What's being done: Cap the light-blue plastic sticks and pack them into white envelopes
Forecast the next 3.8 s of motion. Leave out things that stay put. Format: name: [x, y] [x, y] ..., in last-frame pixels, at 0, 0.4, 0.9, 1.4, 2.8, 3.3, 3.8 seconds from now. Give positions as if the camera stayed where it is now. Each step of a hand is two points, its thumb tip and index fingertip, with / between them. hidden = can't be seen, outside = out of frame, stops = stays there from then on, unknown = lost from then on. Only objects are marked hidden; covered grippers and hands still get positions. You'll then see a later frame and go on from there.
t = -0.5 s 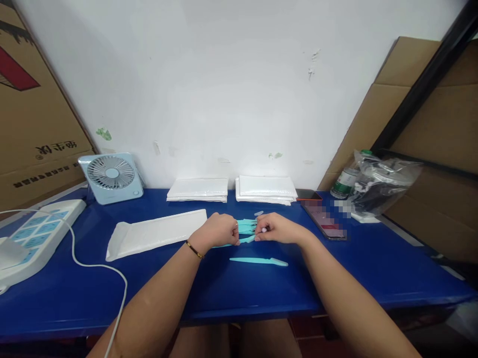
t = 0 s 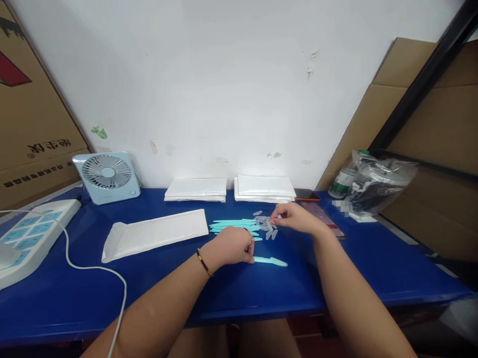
light-blue plastic stick: [259, 260] [245, 224] [238, 207] [243, 211] [243, 256] stops
left hand: [254, 263]/[249, 258] [240, 228]/[237, 231] [236, 208]/[234, 212] [240, 212]/[239, 214] [234, 215]/[232, 217] [238, 216]/[235, 218] [236, 230]/[236, 233]
right hand: [271, 223]/[273, 224] [265, 223]/[259, 217] [272, 204]/[270, 205] [263, 208]/[259, 209] [263, 214]/[264, 214] [255, 218]/[254, 219] [268, 223]/[267, 223]

